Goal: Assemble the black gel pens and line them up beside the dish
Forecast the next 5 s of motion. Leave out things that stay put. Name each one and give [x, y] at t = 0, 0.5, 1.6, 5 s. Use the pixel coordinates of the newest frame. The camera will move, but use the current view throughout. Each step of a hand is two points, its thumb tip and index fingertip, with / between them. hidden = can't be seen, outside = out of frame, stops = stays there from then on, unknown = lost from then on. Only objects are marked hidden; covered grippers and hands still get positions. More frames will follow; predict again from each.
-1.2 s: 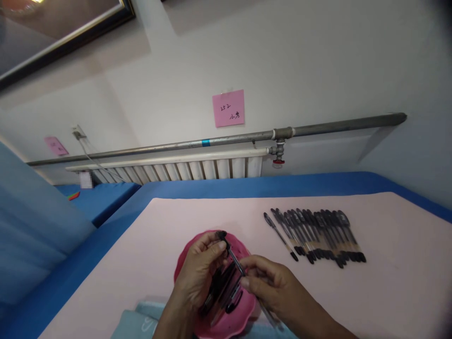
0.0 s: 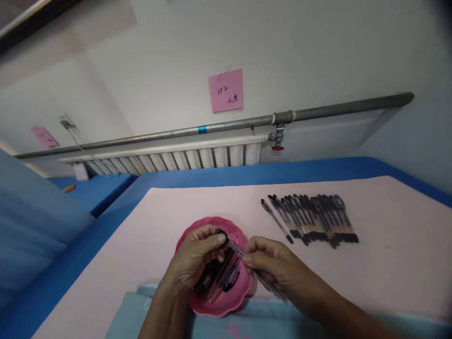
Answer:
uncapped black gel pen: [254, 266] [255, 268] [252, 260] [265, 266]
small black pen part: [222, 234] [228, 237] [231, 233] hidden
left hand: [226, 235]/[224, 238] [233, 239]/[231, 246] [230, 228]/[233, 237] unknown
right hand: [242, 255]/[248, 259] [243, 253]/[249, 260] [240, 245]/[247, 261] unknown

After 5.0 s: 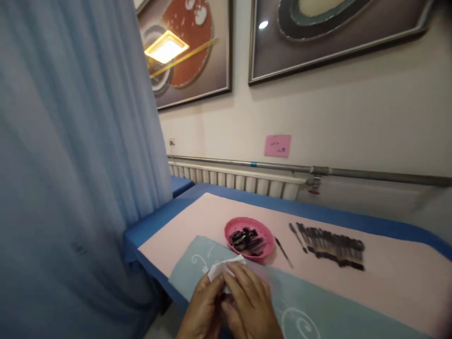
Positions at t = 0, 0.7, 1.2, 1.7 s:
crumpled white tissue: [223, 268] [268, 273] [257, 298] [268, 299]
left hand: [225, 272]/[228, 266] [226, 263]/[252, 270] [255, 280]/[256, 286] [261, 291]/[265, 294]
right hand: [231, 295]/[227, 268] [269, 255]/[261, 263] unknown

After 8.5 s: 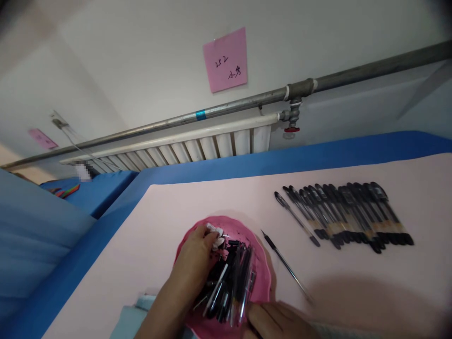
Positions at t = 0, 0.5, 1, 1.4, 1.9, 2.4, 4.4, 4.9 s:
pink dish of pen parts: [226, 279] [227, 273] [226, 270] [223, 269] [222, 263] [223, 263] hidden hidden
crumpled white tissue: [215, 235] [225, 235] [235, 234] [219, 236] [210, 234] [217, 229] [194, 225] [204, 232]

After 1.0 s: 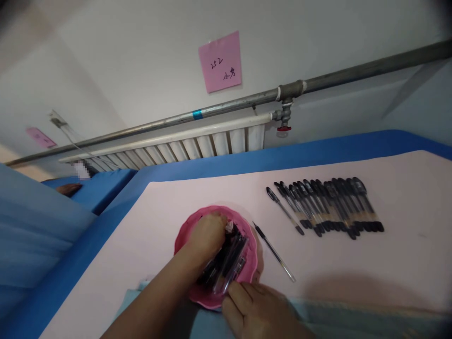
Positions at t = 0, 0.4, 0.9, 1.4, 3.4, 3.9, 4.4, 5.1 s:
pink dish of pen parts: [220, 258] [217, 257] [216, 251] [218, 252] hidden hidden [223, 255] [225, 250]
crumpled white tissue: [229, 226] [214, 228] [206, 227] [212, 222] [190, 217] [200, 224] [227, 218] hidden
left hand: [223, 225]/[227, 229] [207, 227]/[209, 232] [200, 228]/[202, 230] [207, 224]/[209, 223] [192, 215]/[192, 216] [196, 225]/[198, 226] [225, 215]/[227, 220] [228, 219]/[229, 223]

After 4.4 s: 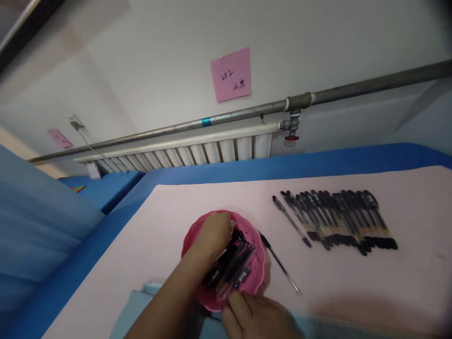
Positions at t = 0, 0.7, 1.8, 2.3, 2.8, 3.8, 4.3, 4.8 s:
crumpled white tissue: [232, 225] hidden [186, 240] [204, 209] [209, 220] [213, 219] [232, 232] [206, 213]
left hand: [231, 222]/[231, 227] [233, 225]/[234, 230] [185, 241]/[187, 239] [200, 211]/[201, 214] [207, 219]/[208, 221] [208, 217]/[210, 222] [225, 229]/[223, 225] [201, 209]/[197, 205]
right hand: [235, 308]/[230, 320] [234, 313]/[228, 313] [223, 327]/[212, 320] [279, 244]/[268, 241] [241, 217]/[239, 221] [247, 228]/[242, 225] [245, 225]/[243, 227] [248, 227]/[239, 220]

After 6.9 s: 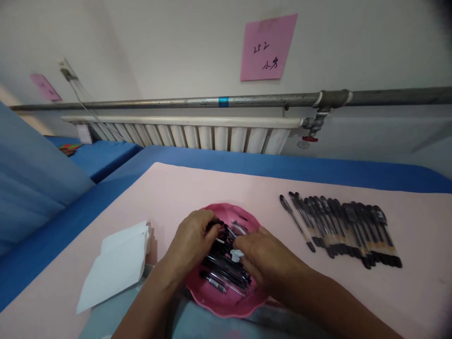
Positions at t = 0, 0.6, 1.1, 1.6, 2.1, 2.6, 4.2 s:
crumpled white tissue: [237, 254] [253, 221] [250, 223] [263, 207] [250, 231] [251, 220] [267, 211]
black pen cap: [221, 229] [240, 228] [236, 227] [234, 221] [236, 229] [236, 225] [232, 234]
left hand: [217, 224]/[219, 230] [246, 234]/[243, 236] [242, 234]/[246, 226] [232, 225]/[232, 225] [239, 230]/[243, 230] [242, 227]/[235, 228] [230, 238]/[225, 238]
right hand: [249, 258]/[238, 259] [249, 218]/[251, 213] [248, 219]/[247, 214] [260, 205]/[257, 200] [245, 224]/[249, 224] [252, 217]/[251, 213] [262, 209]/[268, 203]

